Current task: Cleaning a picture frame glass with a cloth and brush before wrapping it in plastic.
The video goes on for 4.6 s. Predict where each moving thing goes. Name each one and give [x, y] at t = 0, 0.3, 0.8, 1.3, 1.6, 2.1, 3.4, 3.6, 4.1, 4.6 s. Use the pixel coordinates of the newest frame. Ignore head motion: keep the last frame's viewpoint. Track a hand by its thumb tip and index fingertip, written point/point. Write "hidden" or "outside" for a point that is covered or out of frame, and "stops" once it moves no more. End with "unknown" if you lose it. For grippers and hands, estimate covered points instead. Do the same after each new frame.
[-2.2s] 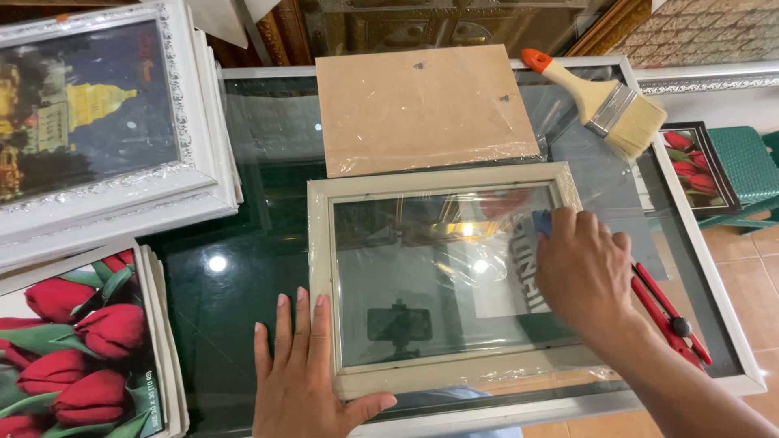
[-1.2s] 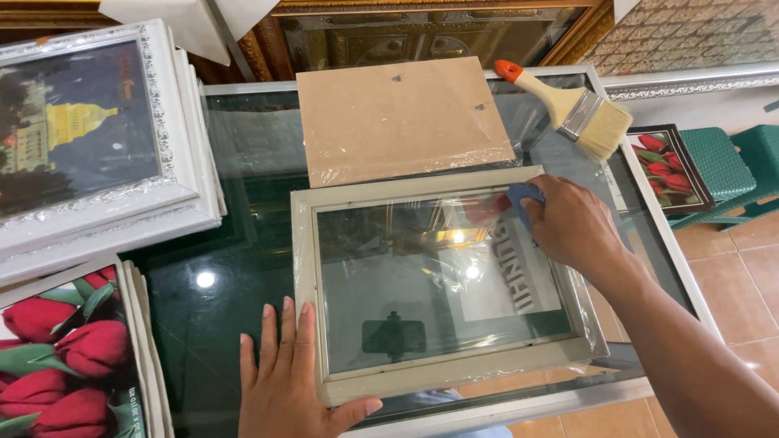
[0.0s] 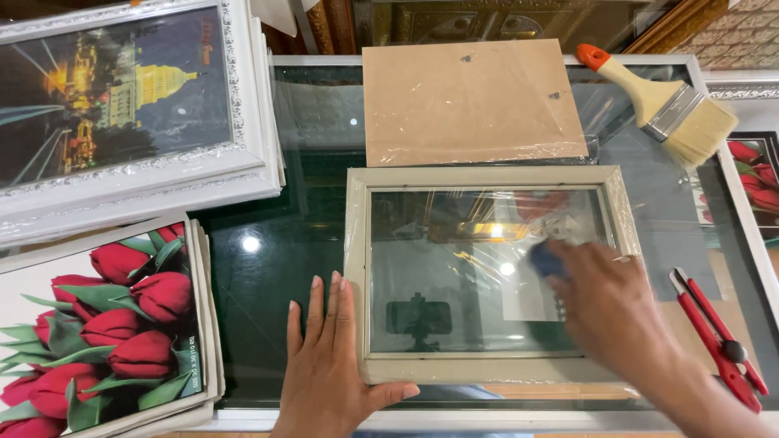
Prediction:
blue cleaning cloth: [547, 260] [391, 254] [388, 307] [485, 205] [512, 218] [506, 281] [487, 232] [545, 205] [481, 202] [594, 268]
right hand: [561, 278]/[550, 245] [414, 260]/[392, 237] [403, 307]/[381, 291] [497, 217]/[488, 189] [522, 224]/[516, 195] [563, 279]/[507, 282] [502, 239]/[490, 215] [550, 219]/[559, 200] [481, 212]/[492, 194] [604, 270]/[615, 279]

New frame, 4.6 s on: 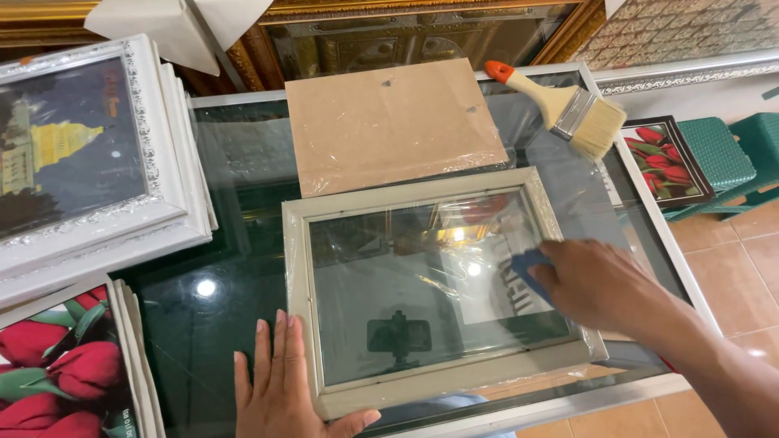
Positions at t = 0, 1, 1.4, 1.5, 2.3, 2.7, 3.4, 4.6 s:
blue cleaning cloth: [531, 268] [321, 363] [323, 232] [362, 232] [319, 246] [532, 231] [456, 245] [487, 266]
right hand: [538, 269]/[550, 275] [333, 358]/[331, 347] [337, 230]/[340, 226] [369, 235]/[377, 223] [332, 252]/[326, 244] [549, 234]/[527, 225] [484, 243]/[453, 257] [516, 272]/[479, 264]

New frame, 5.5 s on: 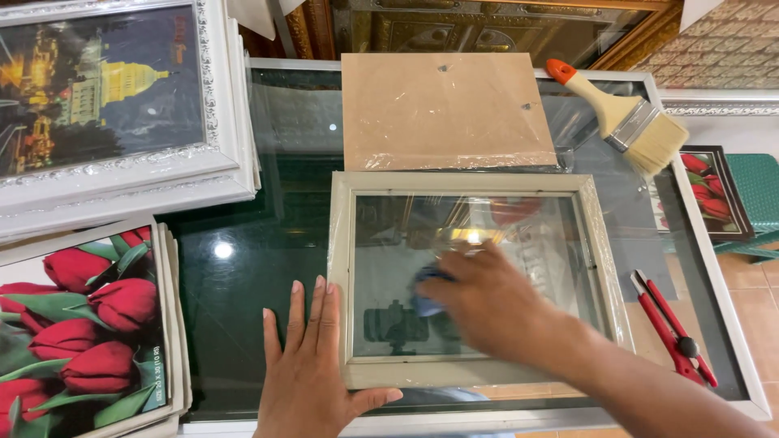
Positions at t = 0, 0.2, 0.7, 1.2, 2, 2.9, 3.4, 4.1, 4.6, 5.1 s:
blue cleaning cloth: [427, 292] [366, 299] [538, 317] [355, 263] [570, 223] [544, 282] [508, 210] [467, 313] [433, 241] [407, 227]
right hand: [451, 298]/[425, 297] [392, 305]/[370, 302] [557, 332]/[525, 317] [363, 269]/[372, 258] [568, 225]/[584, 237] [546, 288]/[555, 292] [514, 210]/[528, 216] [464, 315]/[484, 316] [436, 234]/[451, 237] [408, 205]/[425, 210]

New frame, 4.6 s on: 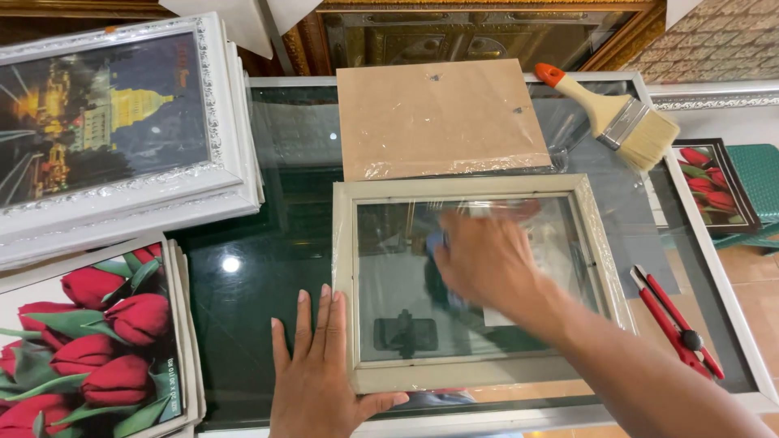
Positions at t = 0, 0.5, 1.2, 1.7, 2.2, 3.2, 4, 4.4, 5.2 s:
blue cleaning cloth: [437, 246] [411, 233] [376, 353] [369, 263] [437, 326] [377, 316] [564, 202] [578, 272] [362, 298]
right hand: [439, 239]/[455, 242] [411, 211]/[428, 216] [380, 386]/[393, 356] [371, 226]/[374, 228] [456, 337]/[439, 337] [390, 321]/[387, 321] [564, 204]/[578, 212] [575, 275]/[592, 293] [369, 311]/[370, 302]

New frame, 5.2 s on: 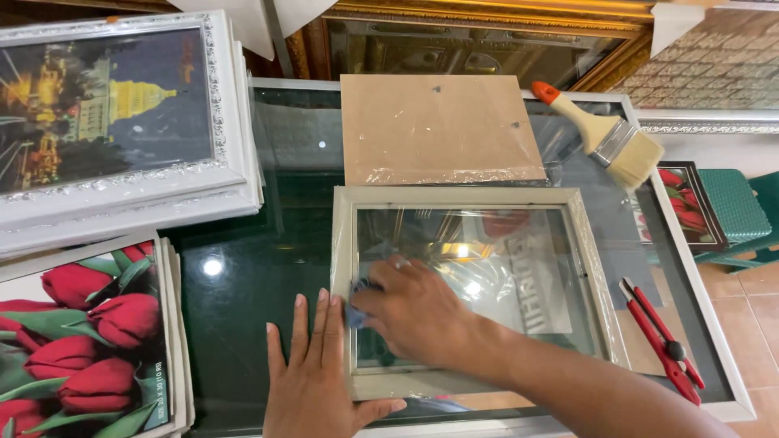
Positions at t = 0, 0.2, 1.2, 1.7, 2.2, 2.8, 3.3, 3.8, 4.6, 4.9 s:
blue cleaning cloth: [359, 304] [414, 246] [421, 228] [426, 232] [566, 258] [561, 276] [403, 304] [419, 320] [417, 343] [502, 302]
left hand: [410, 402]/[334, 300] [409, 404]/[334, 304] [403, 407]/[336, 305] [402, 405]/[337, 303] [404, 410]/[336, 306] [403, 405]/[335, 303] [401, 402]/[332, 304] [406, 406]/[336, 304] [405, 402]/[337, 303] [450, 366]/[397, 281]
right hand: [365, 317]/[367, 308] [418, 251]/[413, 238] [425, 236]/[424, 224] [451, 248]/[426, 235] [592, 272]/[562, 260] [581, 292]/[555, 276] [431, 310]/[398, 312] [450, 342]/[415, 332] [434, 352]/[415, 346] [527, 323]/[504, 294]

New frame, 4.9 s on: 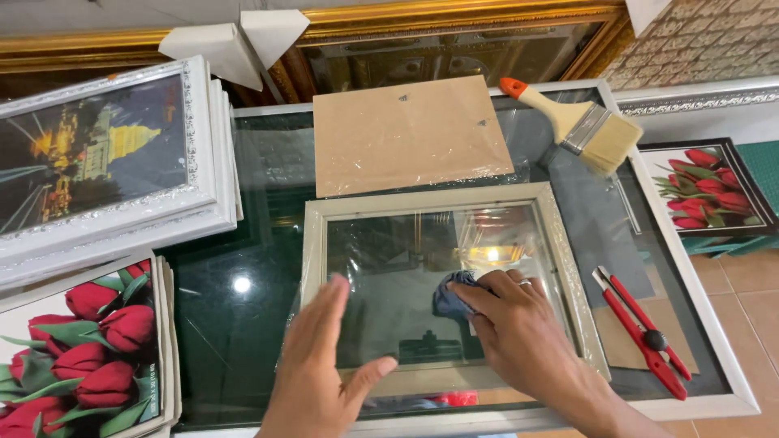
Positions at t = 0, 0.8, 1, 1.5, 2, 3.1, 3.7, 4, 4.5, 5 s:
blue cleaning cloth: [454, 296] [453, 226] [485, 218] [509, 203] [533, 206] [533, 219] [506, 248] [490, 241] [458, 276] [460, 222]
left hand: [390, 356]/[343, 278] [458, 238]/[450, 215] [479, 234]/[482, 213] [499, 209]/[496, 206] [517, 210]/[515, 207] [527, 223]/[520, 219] [500, 262]/[497, 254] [475, 245]/[488, 233] [461, 274]/[457, 257] [412, 281]/[373, 224]
right hand: [479, 315]/[456, 288] [542, 217]/[550, 193] [544, 209]/[540, 182] [535, 193]/[529, 177] [533, 191]/[527, 174] [537, 200]/[531, 179] [537, 201]/[529, 181] [543, 202]/[528, 181] [548, 194]/[558, 164] [461, 234]/[460, 193]

